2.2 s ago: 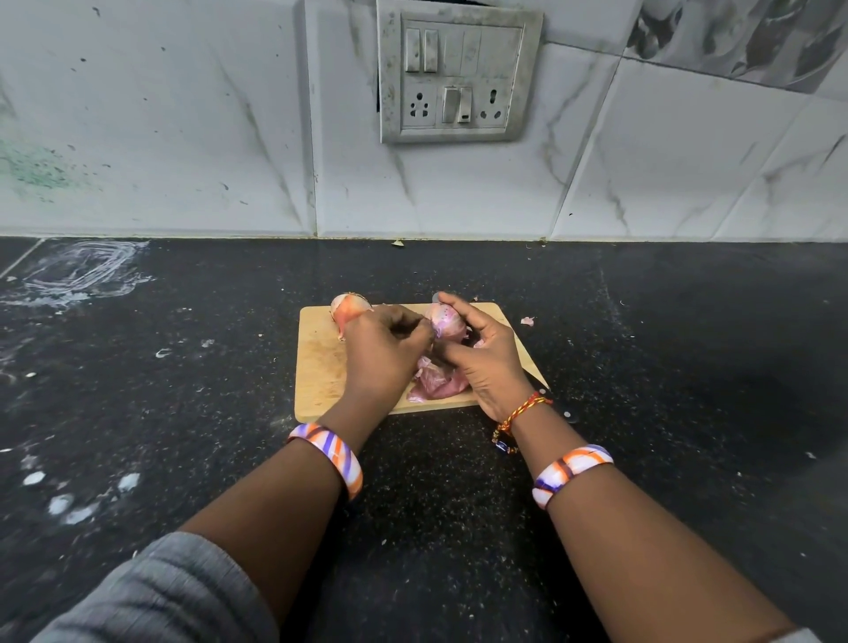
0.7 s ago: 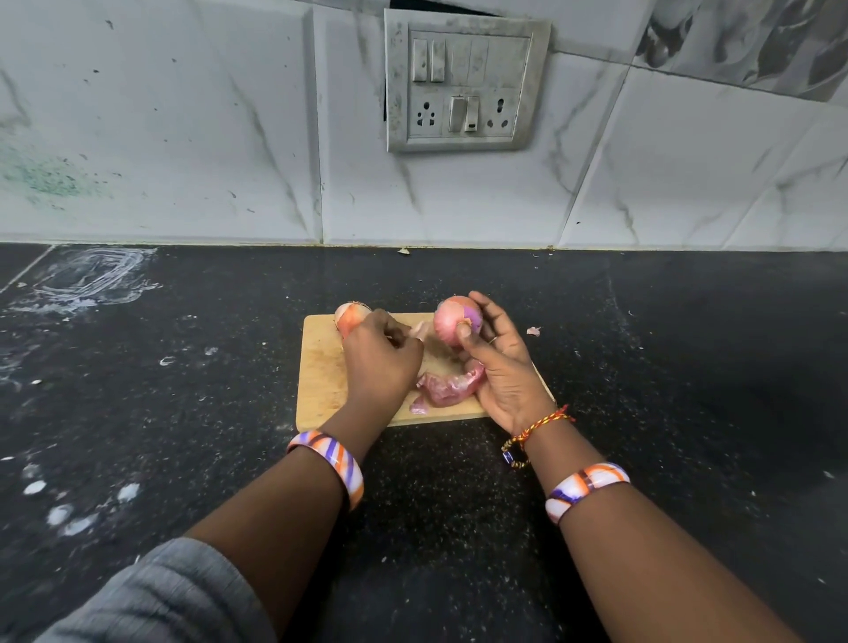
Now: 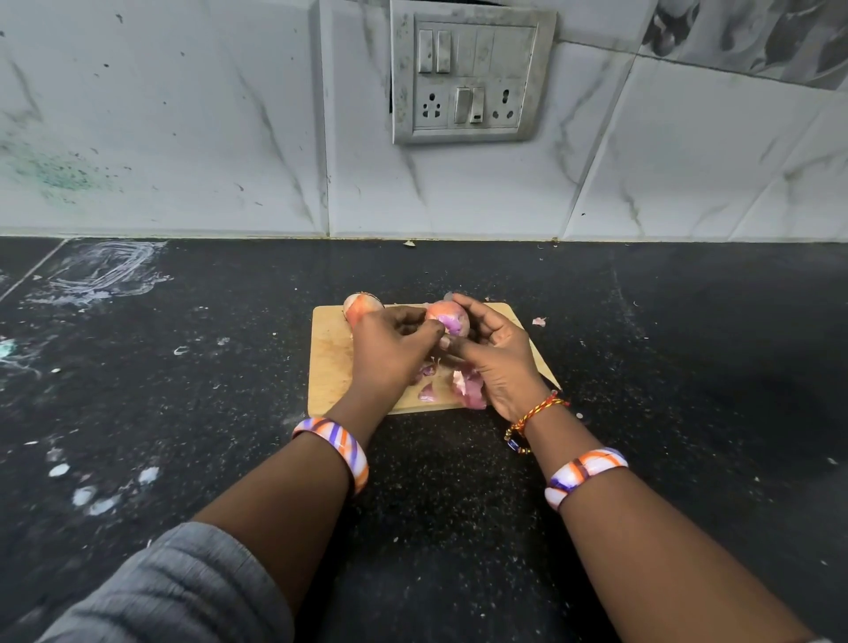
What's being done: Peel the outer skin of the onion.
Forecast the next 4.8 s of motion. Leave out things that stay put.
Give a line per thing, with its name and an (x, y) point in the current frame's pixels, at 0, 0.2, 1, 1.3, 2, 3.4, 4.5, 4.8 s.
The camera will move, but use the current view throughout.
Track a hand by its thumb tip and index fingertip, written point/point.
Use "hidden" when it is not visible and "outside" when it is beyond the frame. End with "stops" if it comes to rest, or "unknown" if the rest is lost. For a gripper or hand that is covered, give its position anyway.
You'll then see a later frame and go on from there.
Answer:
small red onion: (448, 320) (448, 320) (471, 311) (469, 314) (452, 322) stops
left hand: (435, 322)/(435, 314) (433, 321)/(435, 319) (403, 319)/(423, 306) (458, 334)/(451, 298) (445, 322)/(450, 334) (428, 325)/(424, 333) (425, 327)/(427, 329) (437, 321)/(434, 329)
right hand: (437, 346)/(448, 302) (437, 348)/(452, 303) (471, 308)/(468, 288) (471, 308)/(474, 303) (460, 306)/(447, 302) (449, 318)/(443, 299) (452, 315)/(446, 303) (458, 312)/(448, 301)

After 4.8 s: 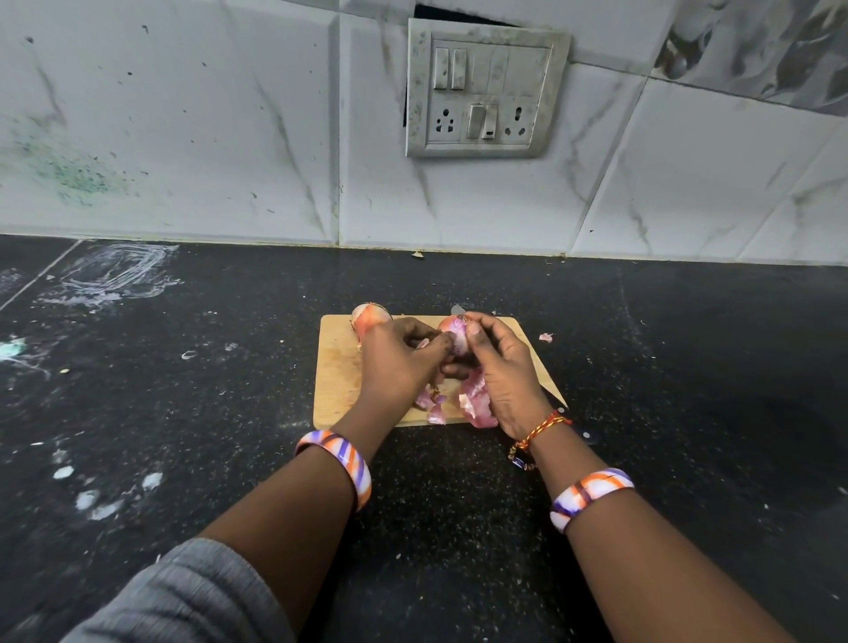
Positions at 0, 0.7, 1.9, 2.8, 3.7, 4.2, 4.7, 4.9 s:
left hand: (445, 334)/(442, 342) (443, 341)/(428, 347) (448, 338)/(445, 338) (439, 333)/(442, 327) (450, 326)/(443, 311) (425, 321)/(432, 328) (417, 311)/(422, 322) (441, 318)/(437, 312)
right hand: (466, 326)/(457, 314) (454, 336)/(452, 315) (467, 326)/(452, 317) (466, 326)/(451, 320) (475, 325)/(455, 317) (444, 340)/(447, 321) (454, 343)/(445, 312) (451, 344)/(448, 309)

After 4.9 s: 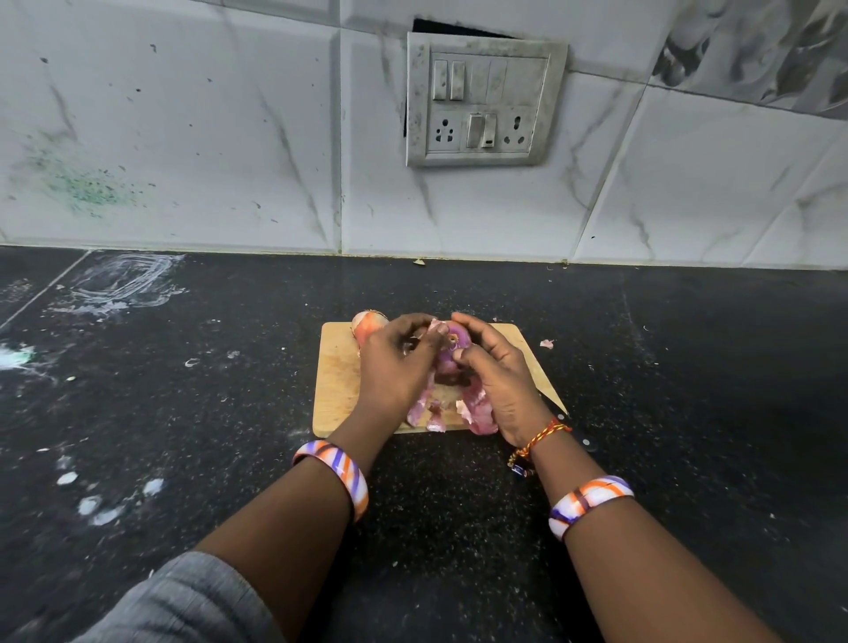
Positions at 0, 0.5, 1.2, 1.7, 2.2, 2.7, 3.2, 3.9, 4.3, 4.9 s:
left hand: (440, 325)/(436, 319) (397, 332)/(406, 328) (433, 337)/(441, 323) (419, 331)/(428, 325) (428, 339)/(434, 340) (423, 327)/(427, 328) (427, 340)/(425, 343) (418, 335)/(415, 345) (413, 334)/(411, 334) (436, 340)/(430, 331)
right hand: (450, 351)/(447, 316) (443, 361)/(446, 319) (447, 358)/(451, 317) (445, 358)/(453, 316) (444, 364)/(450, 319) (444, 365)/(452, 319) (442, 370)/(445, 322) (445, 364)/(449, 320) (454, 351)/(463, 308) (444, 362)/(451, 321)

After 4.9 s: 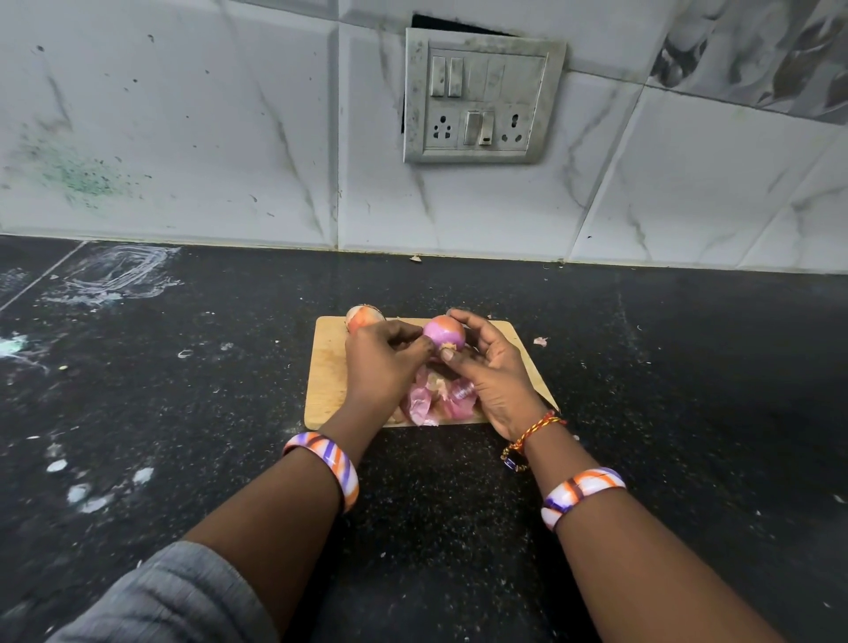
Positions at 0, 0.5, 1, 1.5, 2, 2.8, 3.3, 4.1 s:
left hand: (429, 335)/(423, 327) (414, 335)/(419, 330) (426, 338)/(425, 338) (423, 339)/(418, 357) (417, 329)/(415, 331) (419, 336)/(429, 324) (429, 334)/(426, 323) (418, 339)/(420, 350)
right hand: (437, 358)/(445, 317) (438, 354)/(447, 316) (438, 356)/(447, 316) (436, 356)/(444, 316) (457, 332)/(462, 302) (442, 346)/(446, 312) (443, 347)/(446, 313) (459, 331)/(456, 315)

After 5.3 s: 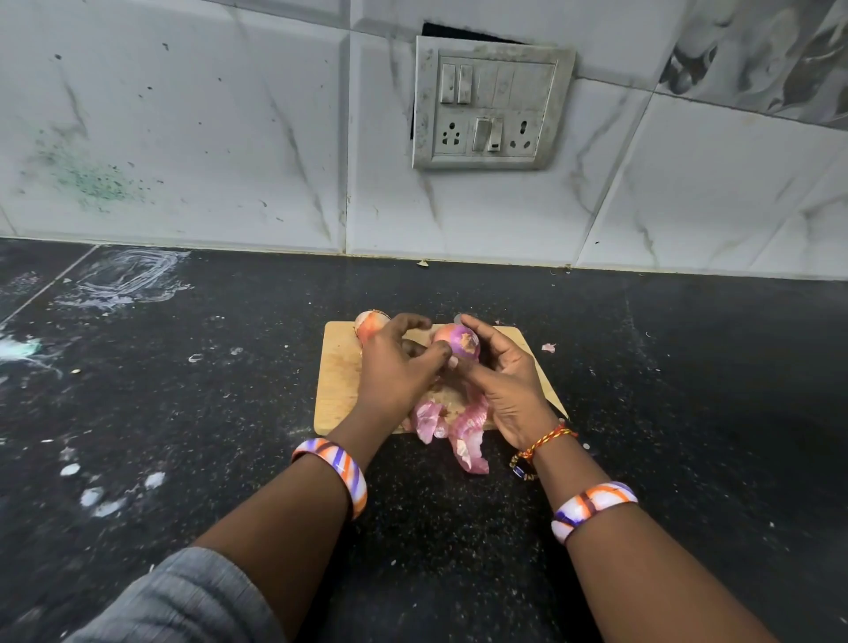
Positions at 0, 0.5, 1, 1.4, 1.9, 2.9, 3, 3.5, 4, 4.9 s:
left hand: (441, 342)/(436, 328) (424, 345)/(437, 351) (435, 340)/(436, 331) (433, 338)/(432, 328) (427, 341)/(439, 351) (450, 352)/(438, 317) (441, 342)/(436, 320) (431, 343)/(435, 324) (431, 346)/(447, 335) (442, 340)/(433, 335)
right hand: (447, 361)/(454, 320) (446, 367)/(457, 325) (449, 365)/(462, 324) (451, 364)/(459, 325) (446, 370)/(453, 329) (443, 373)/(451, 322) (439, 377)/(449, 320) (441, 378)/(450, 321) (439, 378)/(446, 320) (441, 370)/(466, 328)

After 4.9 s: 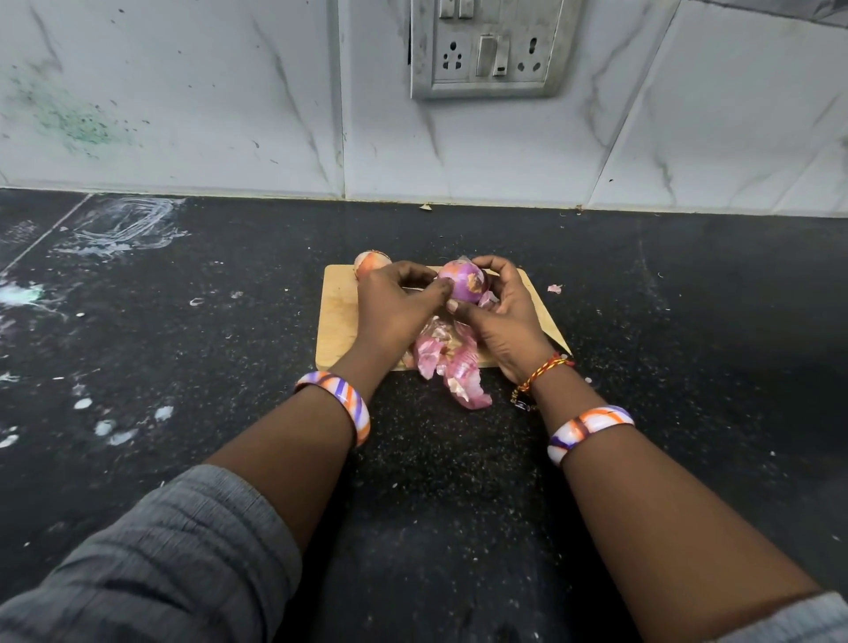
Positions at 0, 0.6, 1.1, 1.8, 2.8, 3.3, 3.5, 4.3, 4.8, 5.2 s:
left hand: (443, 279)/(434, 274) (430, 286)/(430, 291) (426, 292)/(418, 295) (441, 287)/(442, 275) (424, 275)/(427, 282) (448, 279)/(443, 257) (441, 285)/(441, 279) (439, 290)/(437, 285) (437, 287)/(438, 286) (441, 284)/(438, 277)
right hand: (443, 309)/(468, 266) (440, 310)/(461, 266) (478, 266)/(458, 272) (440, 311)/(453, 261) (458, 275)/(458, 257) (457, 302)/(459, 254) (449, 304)/(451, 257) stops

